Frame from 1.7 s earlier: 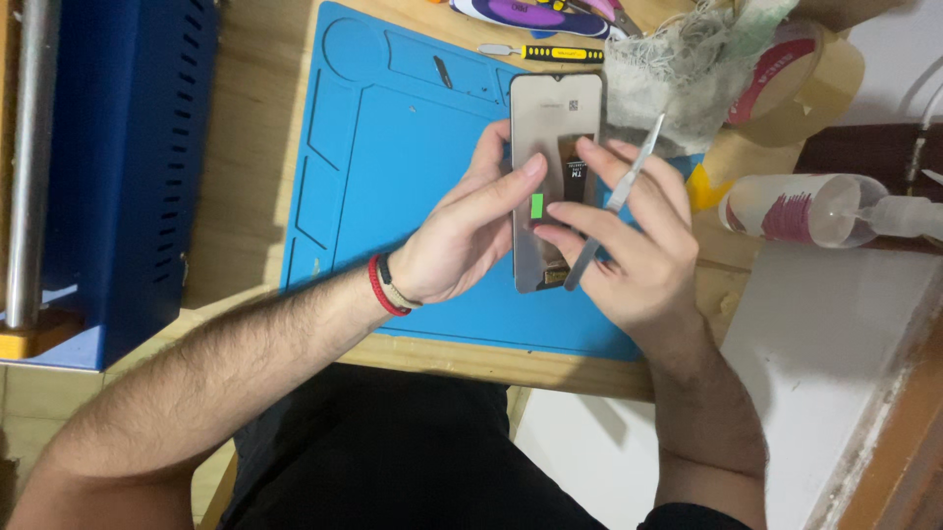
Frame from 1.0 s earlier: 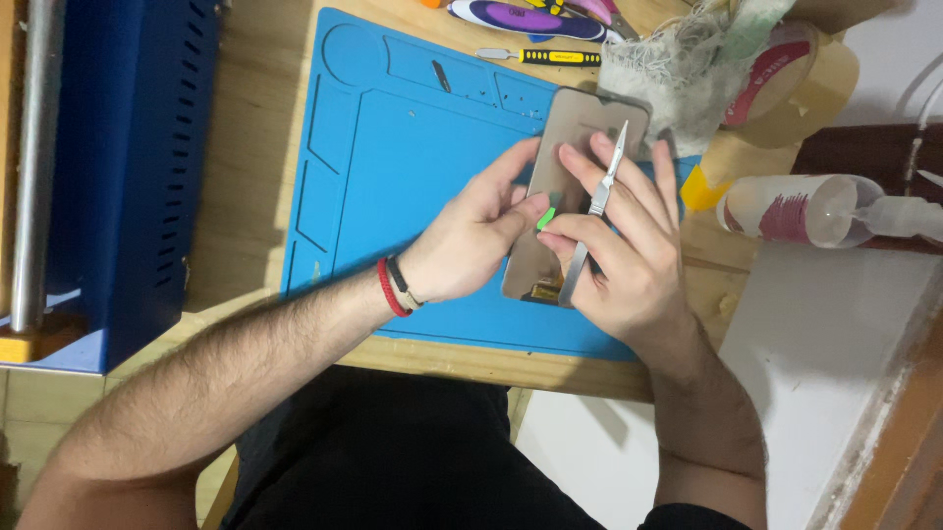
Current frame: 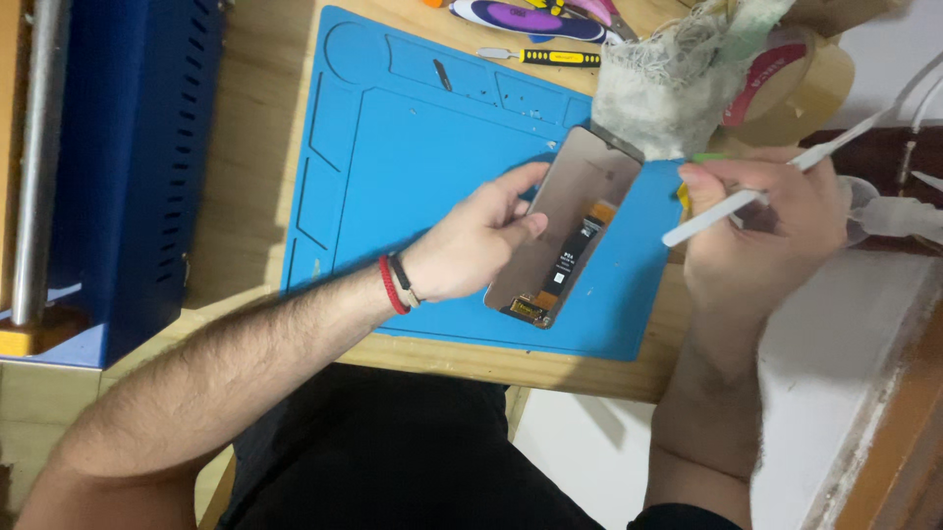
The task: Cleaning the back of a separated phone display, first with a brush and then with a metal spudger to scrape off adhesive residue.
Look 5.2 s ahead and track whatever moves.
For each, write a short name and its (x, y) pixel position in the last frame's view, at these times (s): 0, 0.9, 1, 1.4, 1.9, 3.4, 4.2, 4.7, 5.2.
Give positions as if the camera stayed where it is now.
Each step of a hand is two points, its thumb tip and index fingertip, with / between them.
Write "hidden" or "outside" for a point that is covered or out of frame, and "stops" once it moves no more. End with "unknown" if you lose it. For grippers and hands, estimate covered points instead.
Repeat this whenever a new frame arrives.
phone display panel: (566, 225) (564, 222) (563, 220) (549, 219) (542, 207) (538, 212) stops
metal scalpel: (763, 184) (689, 194) (689, 202) (727, 192) (703, 254) (729, 201) (731, 218) (731, 215) (722, 212)
protective film with green tab: (710, 156) (667, 174) (661, 180) hidden hidden hidden hidden hidden hidden
left hand: (547, 219)/(565, 177) (546, 215)/(572, 178) (547, 215)/(571, 177) (561, 205)/(548, 181) (571, 226)/(564, 187) (568, 230)/(562, 212) (571, 232)/(564, 222) (568, 232)/(568, 204) (566, 228)/(572, 193)
right hand: (684, 169)/(704, 168) (665, 203)/(659, 187) (666, 215)/(664, 192) (689, 192)/(731, 132) (698, 219)/(672, 201) (637, 200)/(660, 188) (622, 207)/(645, 203) (619, 209)/(642, 203) (616, 213)/(639, 207)

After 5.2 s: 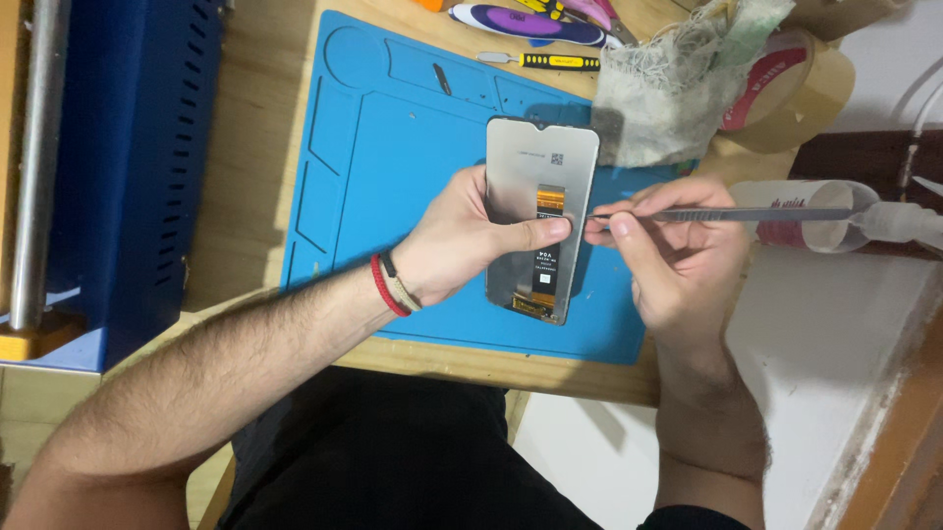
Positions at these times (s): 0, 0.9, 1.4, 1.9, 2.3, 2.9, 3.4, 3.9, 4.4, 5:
right hand: (616, 216)/(639, 210) (621, 220)/(643, 212) (608, 220)/(631, 215) (611, 220)/(634, 215) (603, 226)/(631, 225) (612, 218)/(639, 211) (603, 218)/(630, 216) (631, 203)/(652, 196) (621, 206)/(647, 201) (621, 203)/(644, 197)

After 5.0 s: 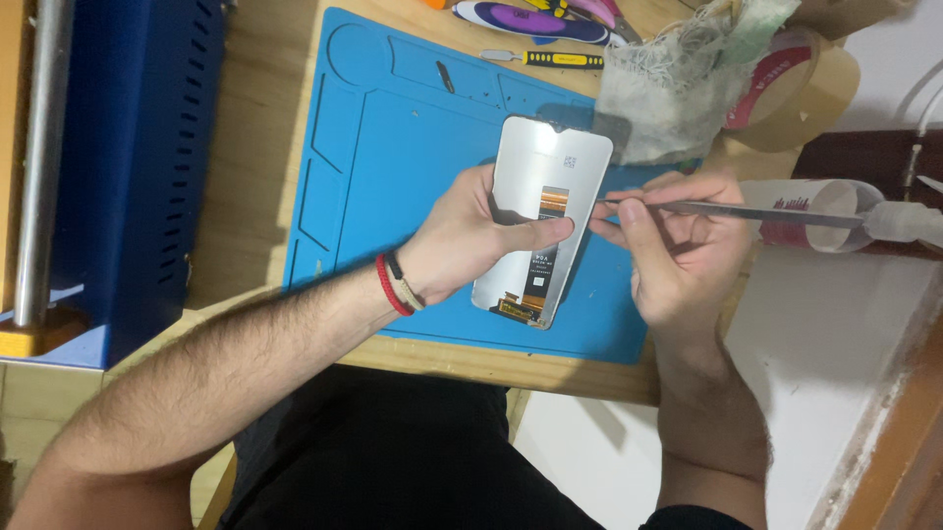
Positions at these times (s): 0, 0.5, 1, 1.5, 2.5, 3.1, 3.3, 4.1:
phone display panel: (539, 221) (539, 221) (536, 220) (543, 230) (529, 253) (524, 251) (521, 250) (515, 243)
metal scalpel: (731, 211) (733, 210) (727, 215) (709, 205) (712, 224) (705, 226) (704, 228) (692, 227)
left hand: (569, 230)/(569, 196) (569, 230)/(569, 196) (566, 229)/(567, 199) (588, 242)/(550, 124) (564, 202)/(526, 168) (557, 191)/(503, 171) (555, 187)/(500, 167) (538, 169)/(494, 155)
right hand: (625, 202)/(648, 196) (627, 202)/(651, 195) (618, 211)/(646, 204) (616, 218)/(634, 204) (597, 230)/(628, 223) (587, 230)/(623, 226) (586, 231)/(622, 227) (576, 234)/(606, 231)

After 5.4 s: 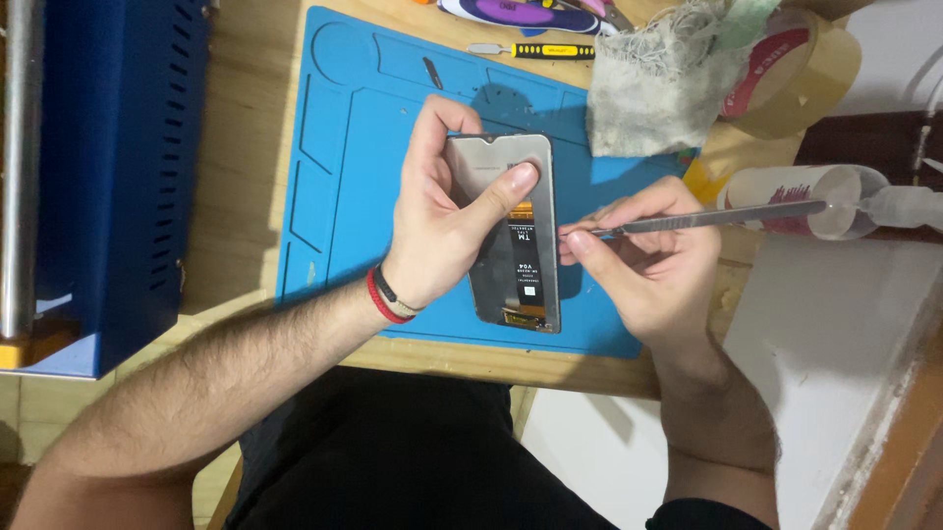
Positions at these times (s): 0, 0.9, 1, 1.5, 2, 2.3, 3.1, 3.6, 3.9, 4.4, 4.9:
metal scalpel: (698, 219) (670, 214) (665, 214) (686, 209) (689, 223) (691, 227) (683, 217) (700, 210) (690, 219) (691, 230) (692, 232)
right hand: (573, 235)/(608, 227) (556, 255)/(585, 244) (555, 262)/(583, 248) (571, 251)/(599, 238) (571, 248)/(594, 239) (566, 249)/(591, 239) (561, 246)/(591, 238) (580, 235)/(606, 228) (569, 245)/(592, 235) stops

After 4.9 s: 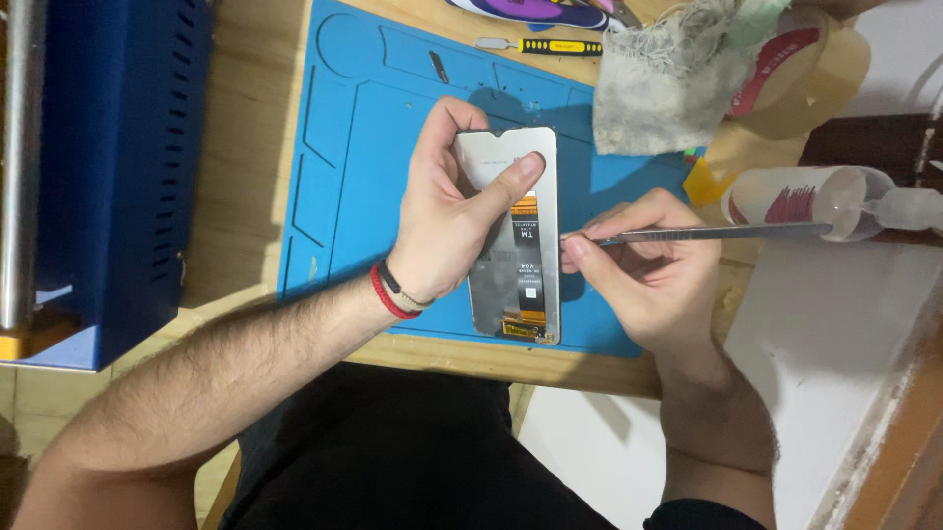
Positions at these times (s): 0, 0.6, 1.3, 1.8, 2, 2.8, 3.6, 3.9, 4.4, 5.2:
phone display panel: (511, 234) (507, 220) (479, 174) (509, 223) (515, 233) (458, 282) (419, 262) (486, 266) (541, 144) (519, 137)
metal scalpel: (698, 233) (694, 226) (665, 231) (742, 211) (672, 252) (657, 252) (670, 250) (656, 258) (658, 255) (742, 255)
left hand: (536, 161)/(485, 143) (526, 155)/(472, 135) (462, 93)/(409, 85) (532, 153)/(484, 132) (543, 170)/(495, 140) (535, 151)/(540, 220) (444, 105)/(496, 194) (449, 111)/(496, 194) (570, 211)/(550, 164) (569, 214)/(588, 198)
right hand: (571, 244)/(599, 241) (568, 249)/(594, 243) (565, 288)/(586, 283) (623, 203)/(610, 197) (599, 222)/(579, 216) (592, 221)/(589, 227) (609, 204)/(595, 205) (617, 214)/(569, 214) (586, 226)/(597, 199) (654, 218)/(646, 212)

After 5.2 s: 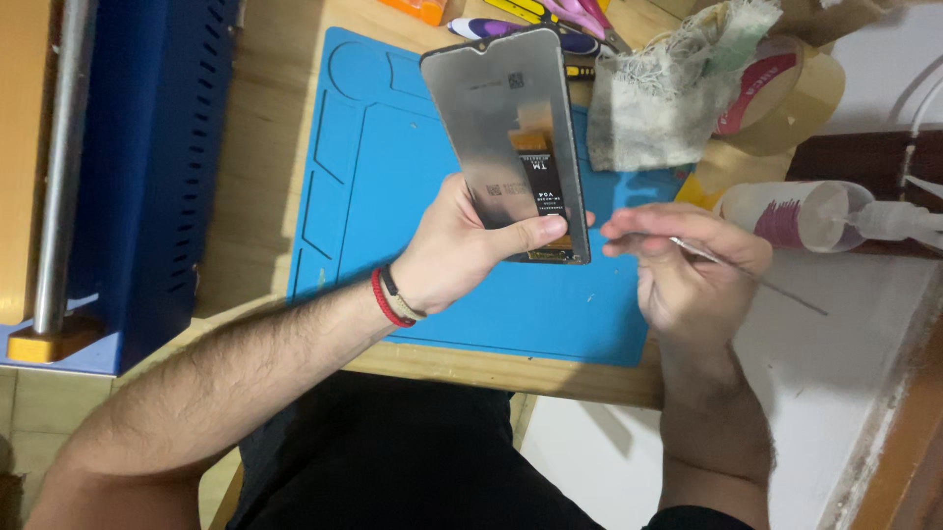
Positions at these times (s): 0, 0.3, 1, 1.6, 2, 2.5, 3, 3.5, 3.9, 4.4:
phone display panel: (516, 155) (518, 161) (539, 157) (563, 165) (566, 165) (543, 153) (560, 161) (567, 169) (554, 165) (591, 197)
metal scalpel: (729, 265) (721, 267) (659, 278) (636, 284) (620, 281) (677, 267) (654, 280) (627, 286) (678, 267) (681, 305)
left hand: (564, 226)/(581, 211) (567, 235)/(533, 251) (570, 236)/(540, 255) (571, 242)/(532, 272) (565, 237)/(509, 241) (567, 229)/(494, 250) (572, 239)/(533, 268) (569, 241)/(540, 247) (570, 253)/(572, 236) (586, 300)/(590, 287)
right hand: (645, 230)/(638, 225) (620, 241)/(631, 236) (591, 239)/(591, 247) (582, 249)/(588, 255) (575, 239)/(577, 245) (622, 213)/(617, 258) (589, 235)/(590, 243) (587, 240)/(583, 246) (628, 214)/(614, 244) (617, 333)/(628, 260)

